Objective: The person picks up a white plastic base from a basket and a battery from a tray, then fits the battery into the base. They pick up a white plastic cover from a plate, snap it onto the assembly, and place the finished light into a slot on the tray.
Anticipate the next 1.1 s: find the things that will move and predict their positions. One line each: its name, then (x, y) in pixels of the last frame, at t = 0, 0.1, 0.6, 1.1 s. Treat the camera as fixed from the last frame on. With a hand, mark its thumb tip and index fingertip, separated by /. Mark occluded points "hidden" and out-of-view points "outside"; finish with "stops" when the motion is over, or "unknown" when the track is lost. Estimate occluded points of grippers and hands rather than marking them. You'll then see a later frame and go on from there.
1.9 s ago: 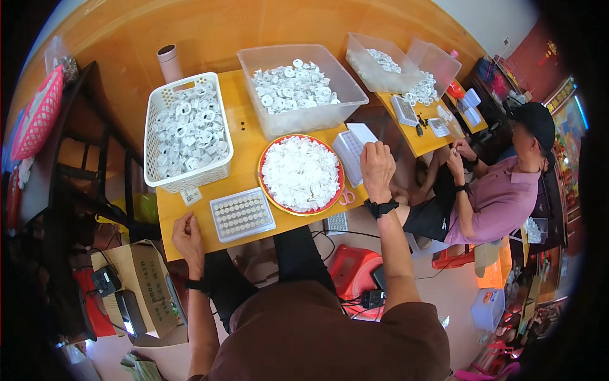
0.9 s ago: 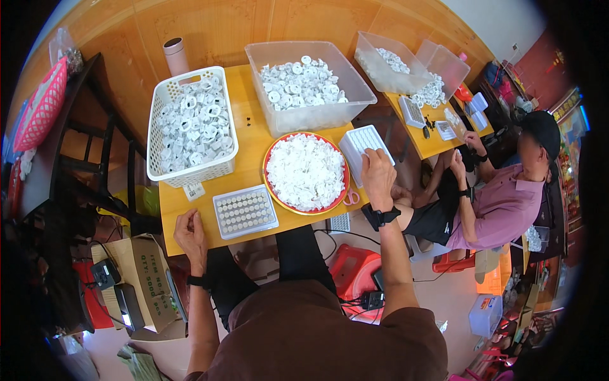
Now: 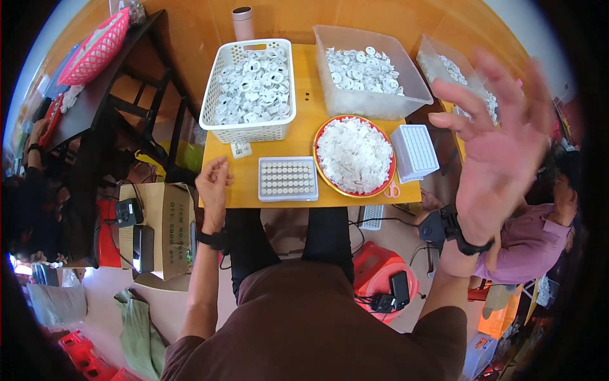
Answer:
left hand: (228, 164)/(229, 158) (217, 155)/(215, 140) unknown

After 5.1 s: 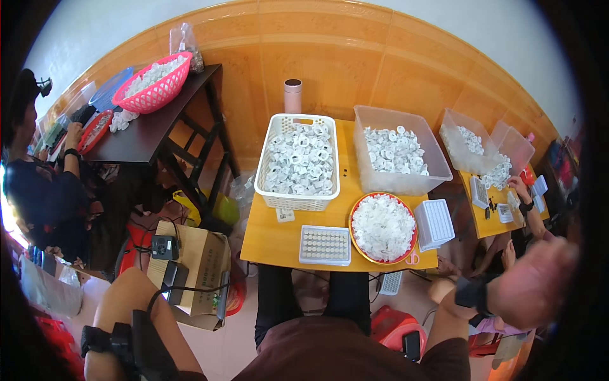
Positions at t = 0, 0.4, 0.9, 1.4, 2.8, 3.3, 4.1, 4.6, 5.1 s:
round white plastic base: hidden hidden hidden hidden (286, 165) (301, 227) (323, 261) (301, 277) (304, 272)
right hand: (542, 299)/(549, 251) (331, 282)/(328, 279) (320, 304)/(320, 304) (321, 301)/(320, 300) (321, 300)/(320, 298) (326, 295)/(322, 291) (331, 260)/(331, 259) (342, 255)/(344, 251) (343, 256)/(347, 254)

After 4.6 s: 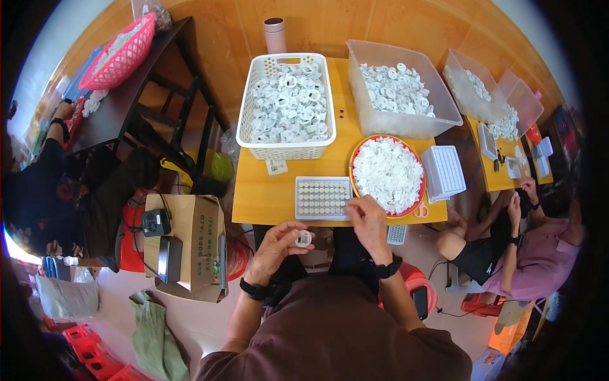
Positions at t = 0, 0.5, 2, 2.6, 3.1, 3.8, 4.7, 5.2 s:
round white plastic base: (303, 238) (306, 232) (314, 227) (313, 227) (312, 226) (313, 225) (317, 226) (321, 228)
silver button battery: hidden (347, 210) (314, 228) (313, 228) (312, 227) hidden hidden hidden
silver button battery: hidden hidden hidden hidden (343, 202) (314, 226) hidden hidden
left hand: (297, 231)/(306, 229) (296, 223)/(307, 222) (306, 220)/(316, 219) (302, 220)/(312, 219) (302, 218)/(311, 219) (304, 219)/(312, 218) (312, 219)/(319, 218) (318, 222)/(324, 219)
right hand: (348, 211)/(350, 206) (350, 211)/(353, 209) (326, 237)/(321, 225) (351, 201)/(353, 199) (349, 203)/(351, 201) (322, 227)/(321, 222) (322, 226)/(323, 223) (324, 225)/(329, 221)

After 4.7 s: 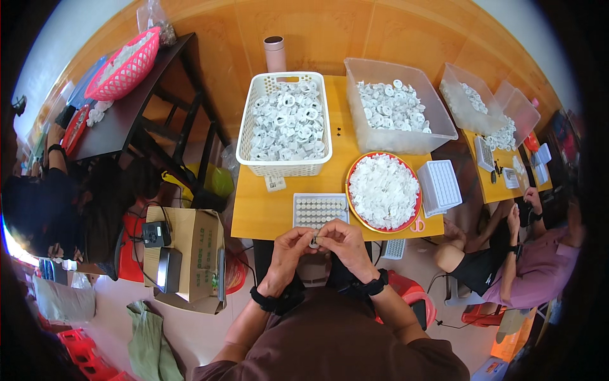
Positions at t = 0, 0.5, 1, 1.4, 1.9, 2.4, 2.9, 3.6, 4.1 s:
round white plastic base: (314, 240) (317, 242) (317, 240) (315, 236) (288, 241) (303, 242) (303, 242) (306, 242) (308, 244)
small white plastic cover: hidden hidden hidden hidden hidden hidden (389, 209) (372, 208) (344, 222)
left hand: (309, 234)/(316, 233) (315, 236)/(321, 234) (313, 236)/(320, 234) (307, 232)/(315, 228) (276, 236)/(285, 233) (291, 236)/(301, 234) (292, 236)/(301, 233) (295, 237)/(305, 235) (297, 239)/(305, 236)
right hand: (319, 240)/(320, 238) (320, 240)/(326, 236) (319, 240)/(325, 231) (319, 237)/(322, 230) (381, 226)/(380, 224) (387, 215)/(389, 209) (390, 210)/(391, 206) (374, 213)/(372, 200) (347, 226)/(340, 216)

